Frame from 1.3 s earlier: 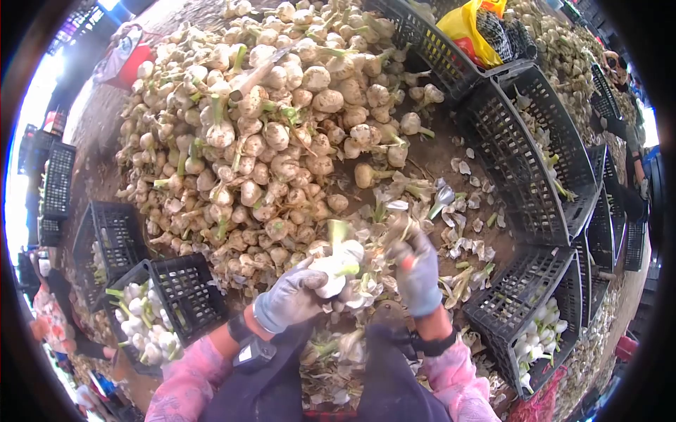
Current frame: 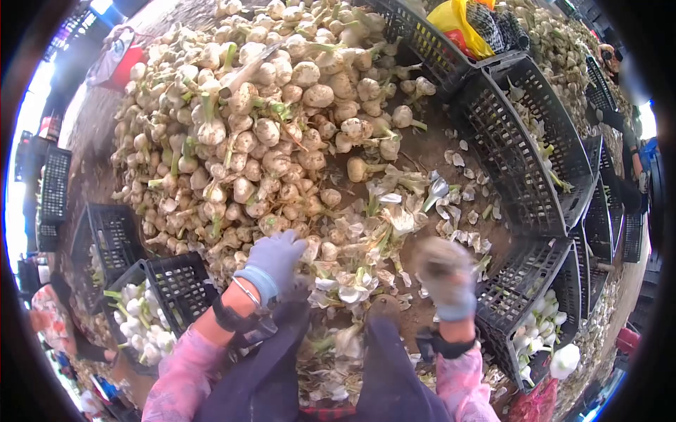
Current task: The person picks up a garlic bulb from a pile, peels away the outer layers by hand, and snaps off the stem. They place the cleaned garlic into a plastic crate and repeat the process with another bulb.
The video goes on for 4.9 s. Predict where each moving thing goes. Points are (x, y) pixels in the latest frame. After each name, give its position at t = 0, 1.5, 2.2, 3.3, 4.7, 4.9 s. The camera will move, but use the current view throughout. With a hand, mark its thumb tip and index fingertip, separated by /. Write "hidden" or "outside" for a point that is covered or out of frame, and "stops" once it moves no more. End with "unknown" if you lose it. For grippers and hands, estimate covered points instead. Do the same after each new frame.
garlic bulb with thin green stem: hidden (325, 252) (324, 251) (337, 268) (340, 268) (343, 271)
left hand: (309, 277)/(302, 248) (338, 269)/(323, 235) (333, 266)/(322, 231) (313, 248)/(316, 243) (328, 270)/(326, 261) (326, 276)/(327, 265)
right hand: (453, 268)/(433, 259) (346, 252)/(340, 240) (340, 267)/(340, 253) (337, 285)/(333, 250) (345, 277)/(340, 253) (347, 280)/(341, 257)

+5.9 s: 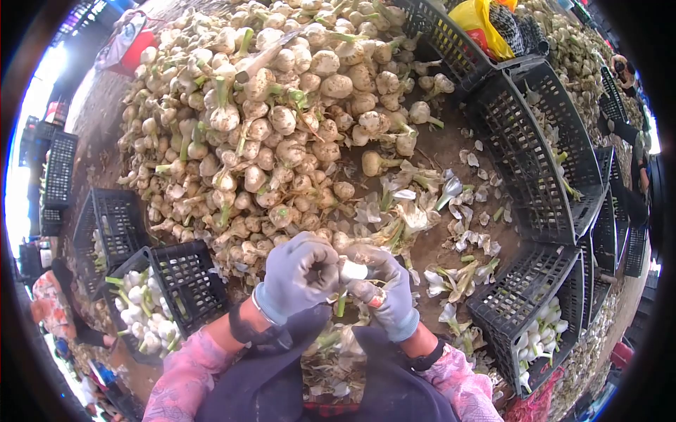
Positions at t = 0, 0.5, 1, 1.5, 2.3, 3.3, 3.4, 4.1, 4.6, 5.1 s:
garlic bulb with thin green stem: (352, 271) (347, 261) (358, 255) (572, 330) hidden hidden hidden hidden hidden hidden
garlic bulb with long pale stem: (343, 190) (343, 190) (343, 190) (343, 190) (340, 242) (340, 258) (339, 259) (347, 274) (342, 273) (339, 249)
left hand: (329, 266)/(333, 257) (318, 258)/(323, 257) (342, 261)/(339, 248) (329, 267)/(329, 265) (350, 268)/(336, 219) (350, 285)/(341, 230) (348, 286)/(347, 233) (337, 288)/(358, 259) (325, 267)/(353, 242) (342, 251)/(342, 235)
right hand: (349, 286)/(353, 252) (363, 268)/(351, 240) (377, 265)/(362, 238) (529, 267)/(529, 249) (356, 255)/(345, 236) (356, 266)/(351, 253) (359, 269)/(352, 257) (394, 250)/(384, 229) (361, 286)/(355, 246) (346, 263)/(356, 244)

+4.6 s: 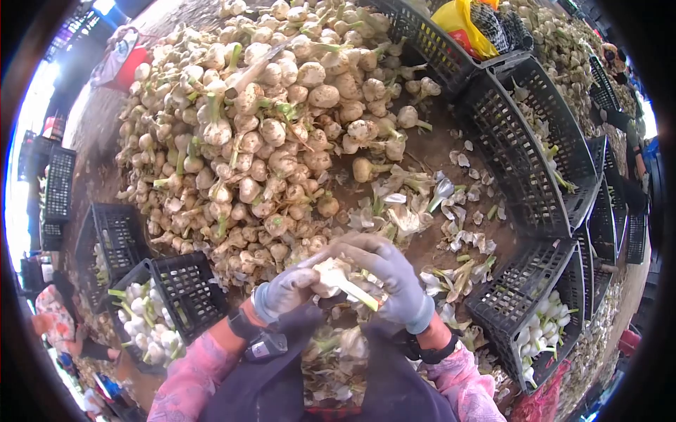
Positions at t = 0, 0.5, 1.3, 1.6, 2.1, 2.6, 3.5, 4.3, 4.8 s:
garlic bulb with long pale stem: (332, 276) (330, 253) (326, 261) (321, 264) (318, 264) (327, 263) (329, 254) stops
left hand: (315, 271)/(343, 246) (331, 256)/(333, 240) (329, 277)/(328, 238) (319, 280)/(326, 239) (334, 291)/(324, 229) (336, 286)/(326, 243) (338, 272)/(332, 227) (328, 274)/(328, 230) (330, 270)/(325, 228)
right hand: (350, 288)/(341, 249) (337, 267)/(346, 248) (341, 267)/(338, 247) (348, 268)/(336, 248) (354, 251)/(357, 236) (347, 266)/(344, 260) (341, 264)/(345, 255) (358, 254)/(361, 239) (347, 263)/(356, 245)

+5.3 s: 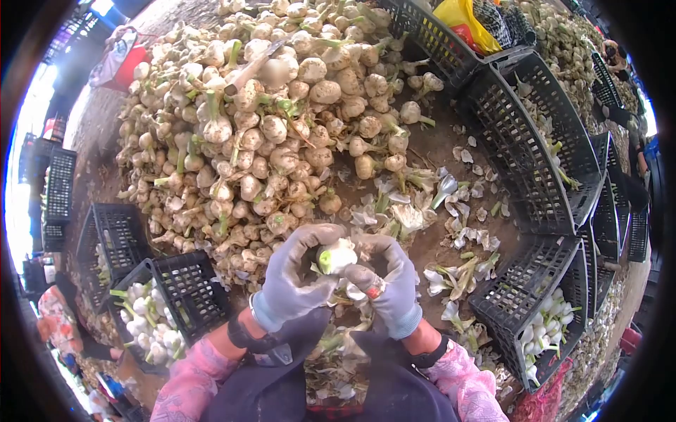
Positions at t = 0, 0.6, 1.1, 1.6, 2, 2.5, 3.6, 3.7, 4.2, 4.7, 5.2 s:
garlic bulb with long pale stem: (337, 256) (331, 255) (337, 259) (335, 251) (349, 270) (320, 260) (298, 277) (298, 279) (290, 260) (506, 295) hidden
yellowish garlic bulb with green stem: (330, 203) (330, 203) (330, 203) (330, 203) (330, 203) (330, 203) (330, 203) (330, 203) (330, 203) (330, 205) (378, 230)
left hand: (333, 276)/(332, 234) (329, 274)/(328, 236) (338, 277)/(329, 240) (333, 264)/(323, 230) (347, 272)/(357, 256) (310, 244)/(319, 243) (288, 242)/(303, 260) (288, 239)/(301, 258) (272, 222)/(282, 249) (333, 224)/(329, 203) (382, 235)/(368, 228)
right hand: (346, 268)/(355, 244) (351, 265)/(356, 254) (356, 268)/(351, 246) (354, 257)/(358, 253) (372, 240)/(365, 231) (372, 245)/(350, 241) (320, 289)/(315, 260) (322, 288)/(318, 264) (318, 313)/(313, 299) (532, 286)/(519, 261) (368, 250)/(384, 220)

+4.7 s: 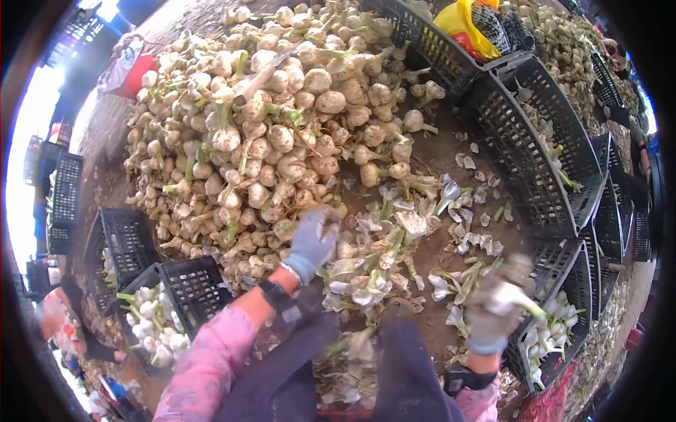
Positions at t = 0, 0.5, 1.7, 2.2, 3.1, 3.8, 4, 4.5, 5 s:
yellowish garlic bulb with green stem: (336, 212) (383, 236) (383, 266) (373, 261) (359, 260) (373, 287) (367, 282) (383, 269) (370, 270)
left hand: (339, 230)/(335, 210) (387, 240)/(373, 234) (400, 288)/(375, 233) (370, 250)/(380, 241) (372, 276)/(361, 235) (369, 313)/(379, 266) (365, 307)/(375, 257) (368, 280)/(369, 256) (346, 260)/(352, 256)
right hand: (533, 287)/(520, 263) (373, 255)/(388, 226) (398, 267)/(386, 270) (389, 269)/(388, 254) (378, 275)/(385, 255) (411, 251)/(408, 244) (422, 237)/(423, 229) (374, 291)/(372, 261) (394, 288)/(371, 250)

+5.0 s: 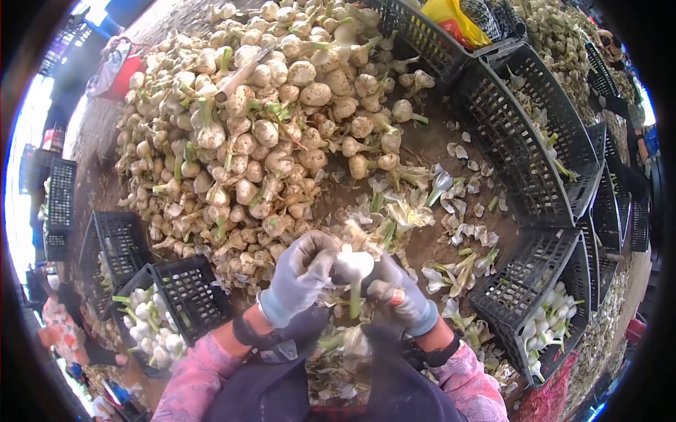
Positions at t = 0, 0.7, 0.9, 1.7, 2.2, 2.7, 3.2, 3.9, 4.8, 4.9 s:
yellowish garlic bulb with green stem: (355, 266) (369, 255) (368, 257) (370, 273) (368, 275) hidden hidden hidden hidden hidden
garlic bulb with long dry stem: hidden hidden hidden hidden hidden hidden (353, 262) (336, 259) (331, 267) (330, 266)
left hand: (331, 255)/(337, 251) (346, 267)/(340, 263) (321, 251)/(317, 254) (344, 259)/(347, 252) (344, 245)/(344, 250) (326, 283)/(332, 252) (326, 334)/(328, 322) (341, 271)/(337, 250) (339, 289)/(332, 234) (342, 290)/(331, 234)
right hand: (380, 285)/(356, 244) (370, 276)/(351, 251) (383, 278)/(351, 261) (383, 270)/(353, 276) (394, 282)/(385, 319) (437, 267)/(440, 257) (404, 322)/(398, 309) (347, 266)/(338, 235) (349, 261)/(339, 252) (347, 266)/(339, 256)

